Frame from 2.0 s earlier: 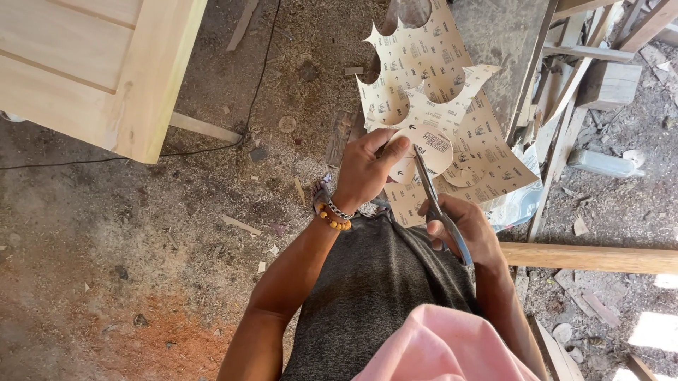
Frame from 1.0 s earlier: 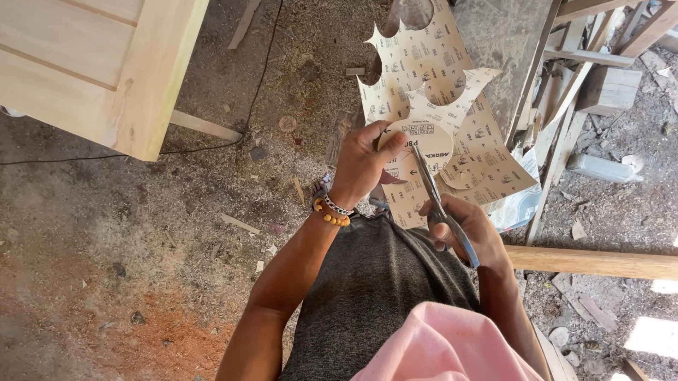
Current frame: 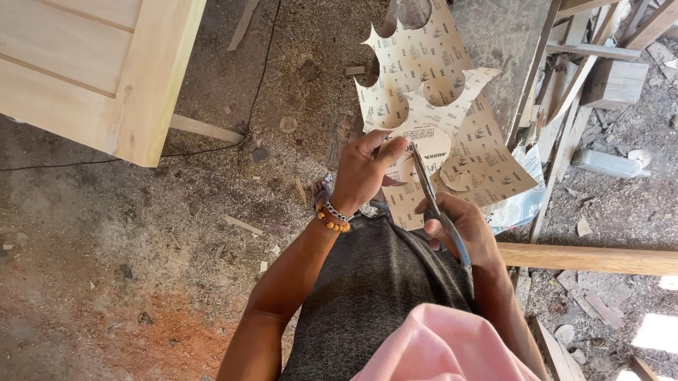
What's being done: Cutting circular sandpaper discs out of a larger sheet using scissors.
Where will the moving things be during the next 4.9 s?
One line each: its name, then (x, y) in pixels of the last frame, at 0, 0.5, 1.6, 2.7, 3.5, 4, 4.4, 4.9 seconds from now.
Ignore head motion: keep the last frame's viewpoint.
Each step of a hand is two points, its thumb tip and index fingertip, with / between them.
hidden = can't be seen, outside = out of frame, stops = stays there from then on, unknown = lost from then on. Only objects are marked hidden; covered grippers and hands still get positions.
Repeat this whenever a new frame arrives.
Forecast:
left hand: (404, 139)/(409, 136) (398, 138)/(400, 124) (402, 137)/(404, 131) (403, 147)/(405, 129) (395, 139)/(405, 130) (400, 145)/(407, 134) (402, 146)/(408, 135) (400, 144)/(392, 134)
right hand: (428, 225)/(420, 215) (423, 233)/(419, 219) (432, 227)/(419, 216) (429, 232)/(420, 217) (440, 235)/(419, 223) (434, 232)/(420, 222) (426, 229)/(418, 219) (438, 240)/(420, 223)

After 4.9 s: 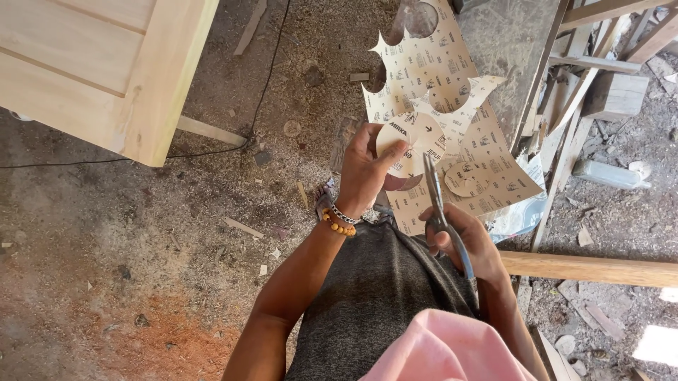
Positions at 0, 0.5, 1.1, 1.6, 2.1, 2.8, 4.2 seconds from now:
blue-handled scissors: (441, 217) (481, 182) (476, 168) (524, 159) (548, 118) (436, 152) (572, 219)
sandpaper disc with printed beige backing: (408, 146) (463, 164) (467, 163) (513, 133) (546, 79) (569, 0) (569, 0)
sandpaper disc with printed beige backing: (463, 181) (462, 174) (462, 170) (511, 139) (547, 80) outside outside
worn sanding disc with center hole: (403, 181) (403, 181) (417, 162) (402, 155) (417, 171) (429, 156) (559, 198)
dark red sandpaper disc: hidden (388, 157) (402, 168) (412, 168) (403, 177) (413, 166) (459, 111)
left hand: (403, 143)/(395, 132) (406, 177)/(406, 170) (410, 193)/(401, 145) (399, 182)/(384, 145) (401, 193)/(406, 156) (410, 186)/(414, 150) (425, 131)/(452, 109)
right hand: (443, 239)/(424, 221) (467, 173)/(473, 170) (462, 180)/(487, 169) (504, 164)/(513, 160) (530, 118)/(539, 117) (436, 162)/(444, 151) (555, 213)/(558, 216)

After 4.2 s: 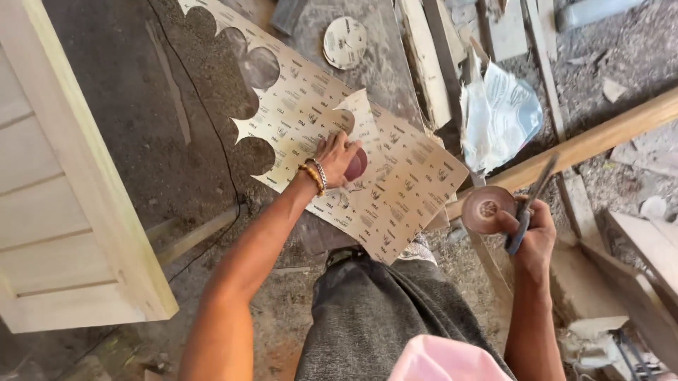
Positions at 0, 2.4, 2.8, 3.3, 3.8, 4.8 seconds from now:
blue-handled scissors: (529, 204) hidden (462, 349) (516, 311) (509, 302) (465, 300)
large scalloped sandpaper sheet: (339, 143) (339, 143) (339, 143) (339, 143) (339, 143) (305, 138)
small jagged sandpaper offcut: (360, 127) (360, 127) (360, 127) (334, 143) (281, 59) outside
worn sanding disc with center hole: (488, 210) hidden (448, 335) (489, 306) (483, 300) (445, 291)
dark red sandpaper disc: (354, 162) outside stops
left hand: (347, 180)/(357, 144) (314, 185)/(298, 169) (349, 193)/(326, 164) (338, 190)/(312, 156) (285, 80)/(287, 85) (338, 186)/(312, 144)
right hand: (502, 212)/(517, 200) (492, 318)/(502, 317) (456, 344)/(460, 343) (499, 311)/(511, 307) (494, 300)/(505, 298) (454, 294)/(462, 295)

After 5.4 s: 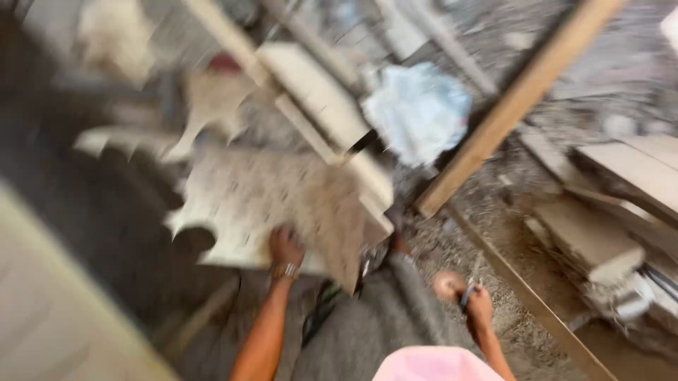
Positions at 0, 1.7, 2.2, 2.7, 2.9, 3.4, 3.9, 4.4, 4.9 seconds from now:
blue-handled scissors: (470, 287) hidden hidden (326, 259) (333, 292) (340, 218) (338, 251) (316, 250) (321, 224)
large scalloped sandpaper sheet: (270, 206) outside outside (267, 318) (247, 356) (258, 345) (274, 319) (282, 288) (282, 257)
worn sanding disc with center hole: (449, 286) hidden hidden (324, 271) (323, 295) (352, 240) (336, 270) (320, 269) (310, 241)
left hand: (298, 237)/(294, 228) outside/(177, 370) (295, 306)/(297, 289) (346, 275)/(362, 282) (305, 294)/(331, 279) (319, 283)/(318, 268) (284, 301)/(296, 294) (311, 290)/(311, 282) (302, 272)/(302, 266)

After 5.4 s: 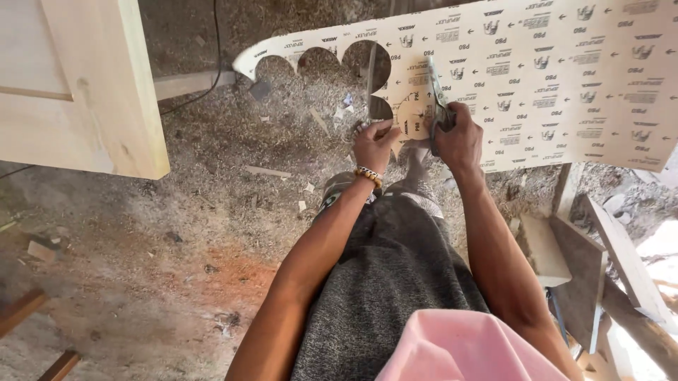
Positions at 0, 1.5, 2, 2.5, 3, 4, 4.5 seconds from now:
blue-handled scissors: (439, 104) (440, 85) (440, 85) (450, 90) (492, 164) (456, 230) (465, 219)
large scalloped sandpaper sheet: (503, 90) (499, 86) (498, 85) (501, 84) (498, 119) (491, 110) (482, 104)
worn sanding disc with center hole: (417, 114) (420, 102) (420, 101) (421, 99) (450, 150) (464, 145) (459, 137)
left hand: (398, 130)/(391, 123) (403, 110)/(396, 100) (403, 110)/(391, 101) (402, 113)/(396, 113) (434, 165)/(427, 161) (465, 130)/(453, 128) (456, 125)/(448, 122)
right hand: (432, 118)/(451, 107) (428, 101)/(448, 86) (428, 102)/(448, 87) (440, 109)/(457, 101) (471, 164)/(488, 164) (460, 223)/(452, 218) (457, 212)/(452, 213)

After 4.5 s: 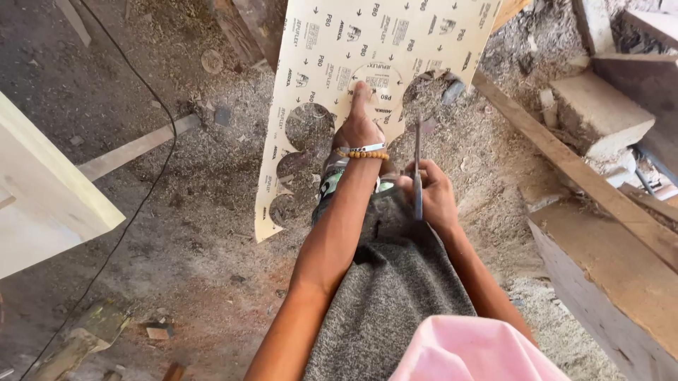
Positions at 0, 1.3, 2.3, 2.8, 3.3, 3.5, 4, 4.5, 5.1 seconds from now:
blue-handled scissors: (417, 175) (406, 119) (407, 118) (404, 121) (396, 114) (395, 113) (395, 118) (425, 195) (386, 106)
large scalloped sandpaper sheet: (376, 42) (381, 47) (385, 49) (391, 49) (388, 49) (387, 47) (397, 53) (401, 59) (399, 48)
worn sanding disc with center hole: (377, 90) (378, 90) (374, 95) (369, 98) (361, 100) (359, 99) (354, 105) (343, 108) (342, 109)
left hand: (359, 86)/(360, 80) (364, 89)/(362, 84) (360, 93)/(360, 85) (356, 91)/(355, 85) (350, 93)/(349, 91) (346, 91)/(341, 85) (344, 97)/(340, 90) (332, 97)/(330, 96) (333, 98)/(329, 89)
right hand: (398, 177)/(408, 172) (393, 117)/(395, 126) (394, 124)/(400, 126) (387, 137)/(398, 130) (387, 125)/(393, 127) (385, 129)/(391, 124) (384, 140)/(391, 126) (434, 201)/(405, 201) (402, 110)/(388, 135)

